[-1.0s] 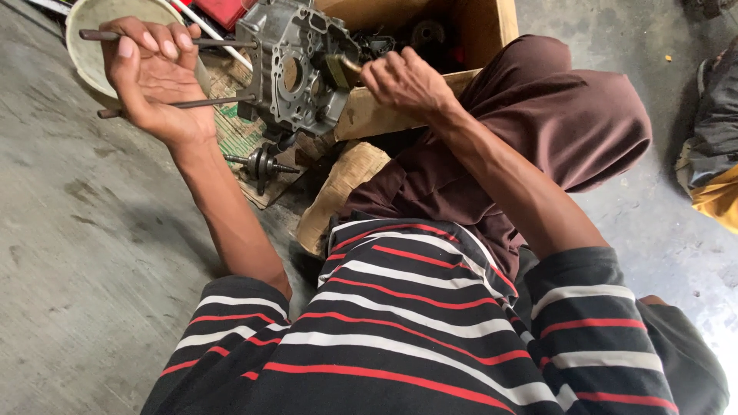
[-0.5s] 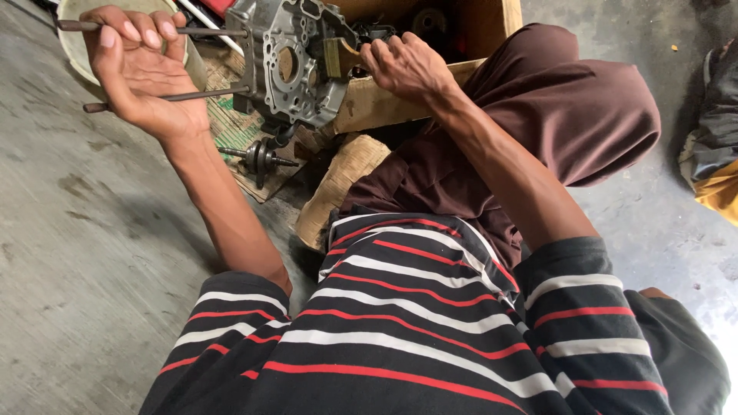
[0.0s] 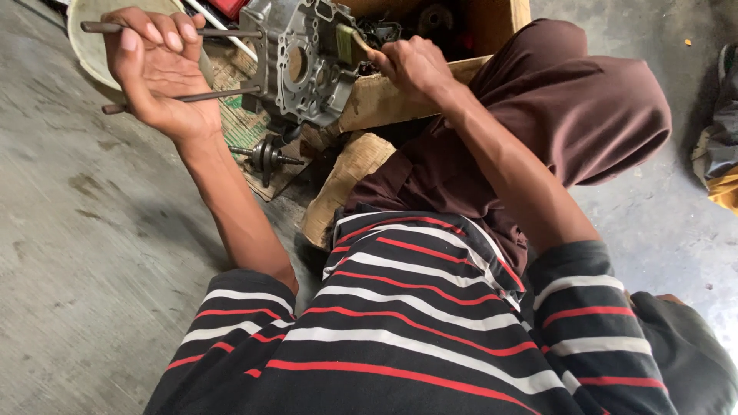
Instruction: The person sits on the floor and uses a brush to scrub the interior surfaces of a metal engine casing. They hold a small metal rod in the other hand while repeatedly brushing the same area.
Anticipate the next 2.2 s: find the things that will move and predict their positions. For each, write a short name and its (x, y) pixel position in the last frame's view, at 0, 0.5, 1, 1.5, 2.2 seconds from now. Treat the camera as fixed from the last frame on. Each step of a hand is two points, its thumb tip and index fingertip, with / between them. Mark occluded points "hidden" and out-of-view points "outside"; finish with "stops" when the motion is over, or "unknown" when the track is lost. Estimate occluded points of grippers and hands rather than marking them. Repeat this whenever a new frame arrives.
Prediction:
wooden-handled brush: (353, 40) (351, 44) (352, 44) (350, 57) (342, 52)
right hand: (368, 51)/(399, 71) (387, 68)/(368, 49) (367, 58)/(384, 47) (367, 56)/(379, 92) (379, 61)/(365, 40)

